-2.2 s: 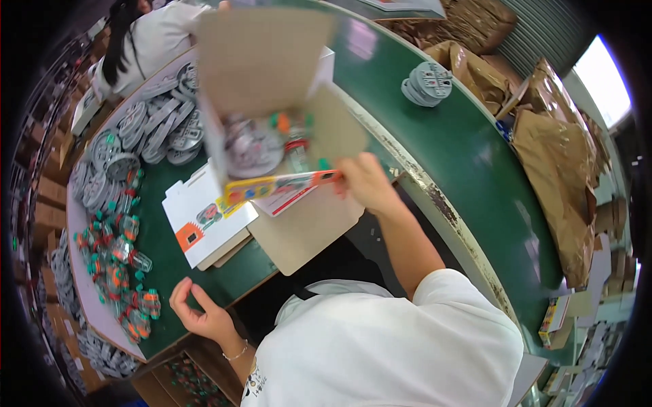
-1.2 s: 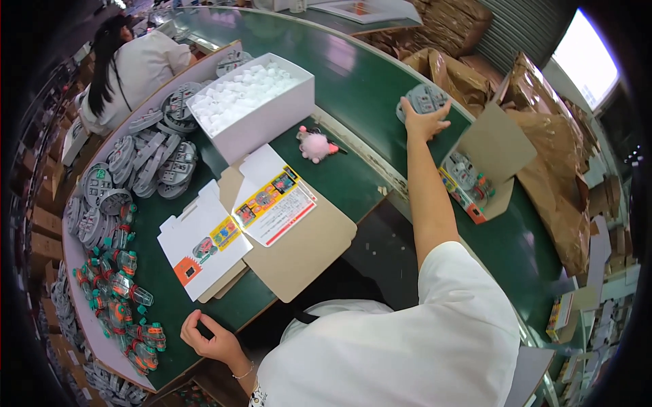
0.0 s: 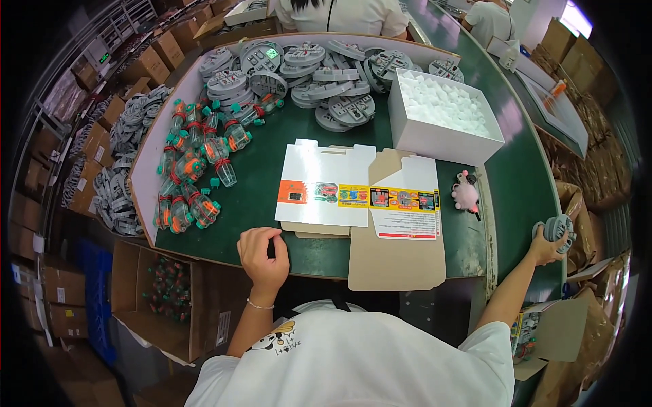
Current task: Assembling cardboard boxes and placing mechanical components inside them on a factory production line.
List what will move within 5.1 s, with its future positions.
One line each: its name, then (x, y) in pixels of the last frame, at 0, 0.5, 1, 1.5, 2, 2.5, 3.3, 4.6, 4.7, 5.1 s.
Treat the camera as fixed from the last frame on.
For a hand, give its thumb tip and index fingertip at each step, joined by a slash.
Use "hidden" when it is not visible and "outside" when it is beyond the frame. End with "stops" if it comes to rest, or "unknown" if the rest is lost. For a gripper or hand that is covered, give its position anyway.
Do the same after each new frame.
stack of grey plastic discs: (555, 233) (558, 172) (274, 112) (281, 116) stops
grey plastic disc: hidden hidden (528, 275) (531, 238) (531, 200) (276, 98) hidden hidden hidden hidden
grey plastic disc: hidden hidden hidden (231, 132) (235, 137) (242, 148) (255, 161) stops
printed folding cardboard box: (359, 198) (359, 198) (359, 198) (359, 198) (359, 198) (359, 198) (352, 183) (361, 189) stops
left hand: (275, 236)/(278, 233) (270, 238)/(272, 236) (265, 243)/(266, 241) (262, 231)/(255, 219) (235, 149)/(234, 131) (225, 154)/(231, 143) (298, 202)/(279, 170) (328, 229)/(339, 195) (326, 223)/(329, 186) (306, 201)/(313, 158)
right hand: (544, 225)/(568, 230) (528, 174)/(568, 174) (271, 146)/(271, 102) (531, 198)/(555, 199) (522, 198)/(546, 181) (297, 103)/(291, 77) (354, 180)/(365, 173) (404, 225)/(431, 175) (401, 225)/(415, 180) (393, 189)/(400, 148)

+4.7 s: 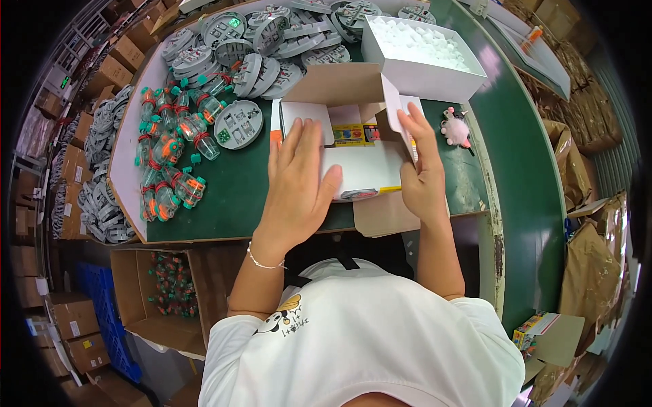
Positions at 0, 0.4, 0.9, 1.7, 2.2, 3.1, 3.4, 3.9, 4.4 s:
grey plastic disc: (238, 124) (238, 124) (238, 124) (238, 124) (238, 124) (238, 124) (230, 127) (202, 126) (207, 162)
printed folding cardboard box: (348, 135) (348, 135) (350, 140) (340, 131) (342, 98) (335, 120) stops
left hand: (324, 168)/(320, 127) (297, 149)/(297, 101) (306, 154)/(319, 98) (320, 193)/(311, 98) (317, 172)/(244, 146) (327, 177)/(330, 165) (242, 144)/(236, 137) (194, 149)/(193, 144) (194, 206)/(189, 190)
right hand: (403, 160)/(410, 109) (389, 123)/(387, 82) (377, 135)/(376, 105) (378, 105)/(381, 85) (384, 152)/(362, 129) (358, 171)/(347, 163) (416, 48)/(408, 36) (414, 59)/(416, 54) (427, 35)/(429, 26)

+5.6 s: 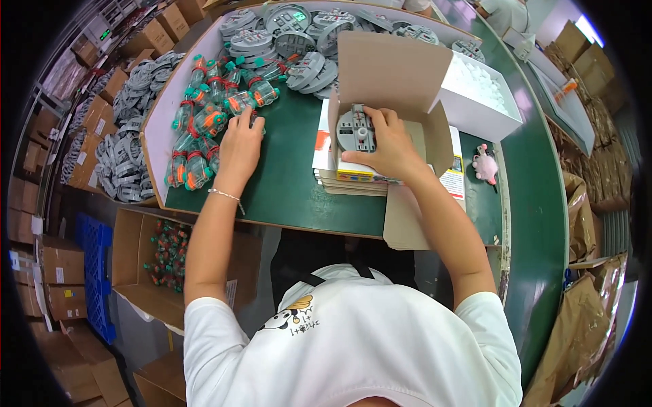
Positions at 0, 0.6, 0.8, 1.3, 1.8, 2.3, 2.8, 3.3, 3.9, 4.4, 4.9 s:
grey plastic disc: (359, 132) (363, 132) (374, 126) (385, 133) (385, 133) (385, 133) (385, 133) (385, 133) (385, 133) (471, 135) (539, 231)
printed folding cardboard box: (389, 127) (389, 127) (389, 127) (395, 126) (415, 116) (433, 128) (423, 122) (402, 132) (407, 134) (497, 137) (550, 238)
clear toy with orange and teal parts: (244, 110) (238, 99) (249, 77) (414, 134) (424, 126) (417, 141) (417, 141) (417, 141) (417, 141) (496, 147) (543, 256)
left hand: (259, 135)/(259, 117) (256, 114)/(255, 98) (255, 92)/(247, 72) (431, 167)/(428, 137) (441, 181)/(445, 150) (399, 220)/(390, 226) (383, 200)/(373, 214) (361, 209)/(352, 221) (343, 166)/(329, 158) (407, 148)/(402, 117) (440, 343)/(433, 333)
right hand: (350, 155)/(371, 111) (349, 154)/(373, 113) (364, 141)/(385, 109) (438, 169)/(447, 147) (442, 169)/(453, 149) (451, 183)/(464, 164) (437, 171)/(449, 154) (420, 179)/(430, 164) (431, 163)/(433, 149) (515, 192)/(510, 193) (543, 268)/(543, 271)

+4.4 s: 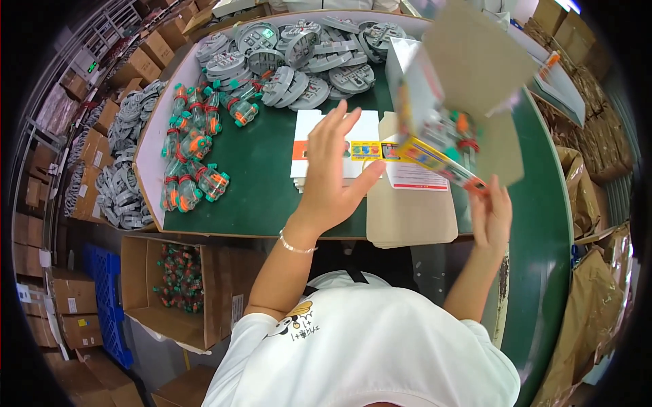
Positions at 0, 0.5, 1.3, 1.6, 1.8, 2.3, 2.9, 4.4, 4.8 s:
grey plastic disc: (433, 130) (533, 214) (538, 227) (538, 227) (538, 227) (538, 227) (538, 227) hidden hidden
printed folding cardboard box: (458, 127) (545, 220) (549, 237) stops
clear toy with orange and teal parts: (466, 137) (540, 239) (541, 253) (541, 253) (541, 253) (541, 253) (541, 253) hidden hidden
printed folding cardboard box: (375, 153) (375, 153) (361, 149) (349, 134) (372, 119) (372, 160) (369, 155) (366, 158) (363, 160)
left hand: (362, 157)/(352, 127) (385, 351)/(377, 341) (319, 165)/(294, 139) (304, 144)/(292, 112) (330, 183)/(322, 123) (326, 178)/(306, 138) (345, 181)/(330, 131) (325, 117)/(337, 105) (329, 124)/(330, 121)
right hand: (495, 180)/(490, 182) (543, 251)/(544, 254) (372, 138)/(381, 130) (404, 104)/(405, 102) (448, 129)/(452, 126) (418, 180)/(434, 149) (417, 162)/(424, 120) (387, 124)/(383, 104) (375, 142)/(381, 136)

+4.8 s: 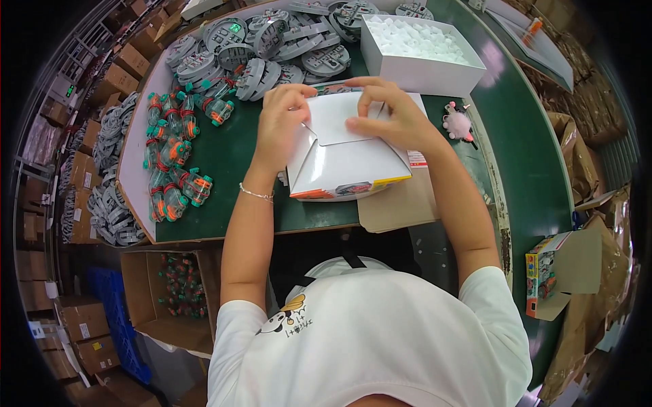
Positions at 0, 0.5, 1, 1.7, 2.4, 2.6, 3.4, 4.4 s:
printed folding cardboard box: (346, 142) (349, 146) (342, 144) (351, 99) (346, 124) (346, 122) (347, 112) (347, 112)
grey plastic disc: (250, 78) (250, 78) (250, 78) (250, 78) (250, 78) (250, 78) (253, 77) (324, 172)
left hand: (303, 109)/(306, 106) (337, 144)/(304, 91) (354, 191)/(336, 95) (359, 182)/(275, 125) (346, 191)/(346, 175) (347, 185)/(348, 181) (265, 78)/(236, 82) (334, 207)/(316, 142)
right hand: (356, 122)/(363, 114) (345, 139)/(366, 127) (335, 130)/(345, 115) (402, 154)/(399, 139) (370, 180)/(366, 173) (369, 180)/(366, 177) (418, 53)/(423, 47) (345, 196)/(334, 181)

